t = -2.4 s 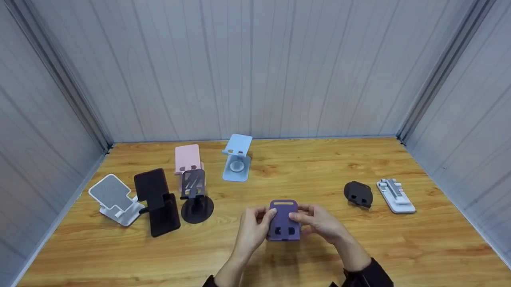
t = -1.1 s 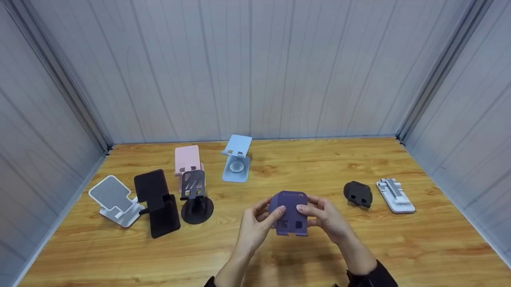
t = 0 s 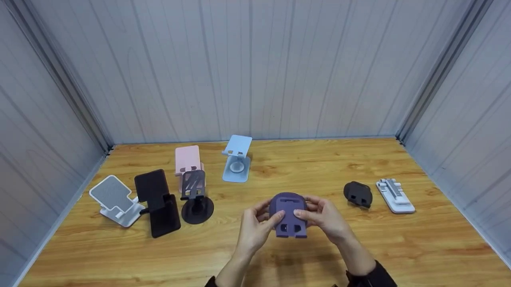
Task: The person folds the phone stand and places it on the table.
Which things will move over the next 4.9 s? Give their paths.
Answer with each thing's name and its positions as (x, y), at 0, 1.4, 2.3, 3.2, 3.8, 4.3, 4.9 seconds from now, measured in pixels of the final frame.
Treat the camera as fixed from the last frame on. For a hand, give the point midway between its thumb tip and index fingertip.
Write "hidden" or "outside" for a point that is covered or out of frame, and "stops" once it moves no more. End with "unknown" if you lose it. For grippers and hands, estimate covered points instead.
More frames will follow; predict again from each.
purple phone stand: (289, 214) (283, 208) (285, 209) (311, 189) (318, 188) stops
dark gray slotted phone stand with round base: (195, 196) (195, 196) (195, 196) (195, 196) (198, 195) (199, 197) (210, 195)
left hand: (278, 204) (269, 200) (269, 201) (188, 175) (185, 186) (187, 185) (201, 181)
right hand: (289, 203) (301, 195) (291, 203) (320, 184) (326, 184) (326, 186) (331, 188)

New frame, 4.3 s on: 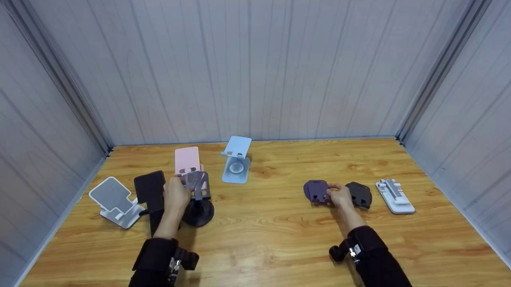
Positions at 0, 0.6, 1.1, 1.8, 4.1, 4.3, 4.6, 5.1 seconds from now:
dark gray slotted phone stand with round base: (198, 198) (209, 196) (233, 194) (265, 208) (279, 218) (279, 219) (277, 218) (274, 215)
left hand: (187, 186) (201, 182) (225, 181) (256, 195) (269, 216) (268, 217) (266, 216) (264, 212)
right hand: (326, 187) (330, 189) (313, 188) (270, 211) unknown

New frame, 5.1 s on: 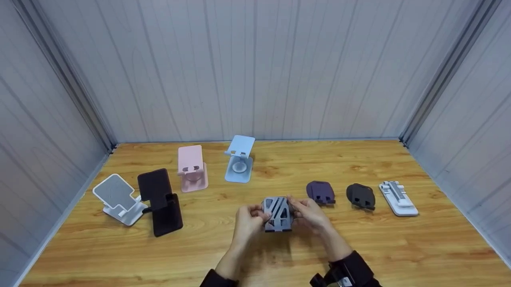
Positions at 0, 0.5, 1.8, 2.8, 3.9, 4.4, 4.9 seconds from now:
dark gray slotted phone stand with round base: (278, 214) (280, 212) (284, 206) (282, 208) (276, 211) (277, 203) (280, 195)
left hand: (267, 212) (268, 208) (270, 200) (269, 203) (263, 206) (239, 196) (163, 174)

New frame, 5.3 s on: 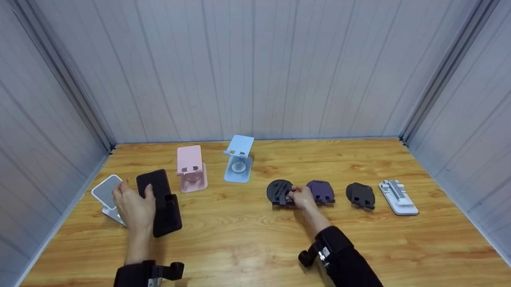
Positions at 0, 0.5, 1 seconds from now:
left hand: (134, 181) (139, 188) (153, 188)

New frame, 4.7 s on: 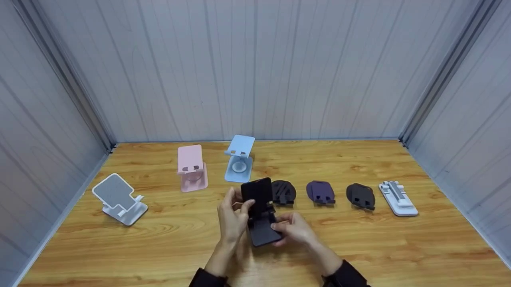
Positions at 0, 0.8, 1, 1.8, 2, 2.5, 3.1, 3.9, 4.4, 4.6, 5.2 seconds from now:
black rectangular phone stand: (261, 211) (259, 213) (260, 212) (260, 211) (260, 211) (262, 211) (267, 210) (277, 202) (279, 200) stops
left hand: (249, 197) (243, 197) (245, 194) (242, 184) (241, 185) (242, 187) (251, 190) (269, 200) stops
right hand: (269, 226) (267, 228) (267, 226) (268, 224) (268, 224) (269, 221) (273, 215) (281, 206) (286, 205) (284, 204) (285, 196)

